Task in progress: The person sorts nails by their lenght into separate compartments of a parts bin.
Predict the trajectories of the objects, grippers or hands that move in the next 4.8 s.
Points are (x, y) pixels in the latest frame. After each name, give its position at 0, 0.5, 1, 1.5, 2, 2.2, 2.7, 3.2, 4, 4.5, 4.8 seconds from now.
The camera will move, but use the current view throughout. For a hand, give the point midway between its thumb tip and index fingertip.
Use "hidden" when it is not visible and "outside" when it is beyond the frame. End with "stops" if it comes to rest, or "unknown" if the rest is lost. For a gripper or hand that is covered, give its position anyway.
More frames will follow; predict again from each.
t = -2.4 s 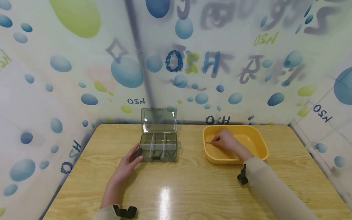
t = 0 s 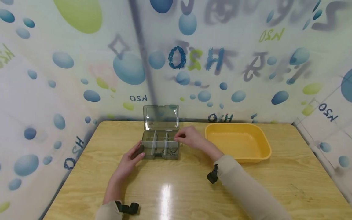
thin dark nail: (172, 137) (162, 139) hidden hidden hidden hidden hidden hidden hidden hidden hidden
left hand: (140, 147) (140, 147) (140, 147) (139, 147) (137, 139) (138, 130) (143, 115) (143, 112) (141, 111) (141, 123) (143, 128)
right hand: (172, 140) (161, 142) (158, 141) (168, 131) (171, 128) (172, 123) (177, 112) (174, 113) (173, 114) (170, 125) (167, 132)

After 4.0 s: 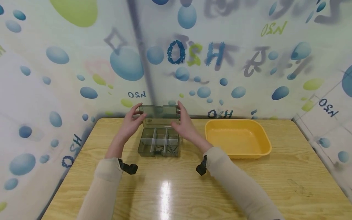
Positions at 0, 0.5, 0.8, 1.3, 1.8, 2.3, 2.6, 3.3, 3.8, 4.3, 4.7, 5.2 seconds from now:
left hand: (140, 108) (140, 120) (142, 126) (143, 132) (145, 137) (147, 139) (149, 141) stops
right hand: (172, 111) (169, 122) (167, 130) (165, 134) (167, 138) (166, 140) (164, 143) (164, 144) (162, 144) (161, 144) stops

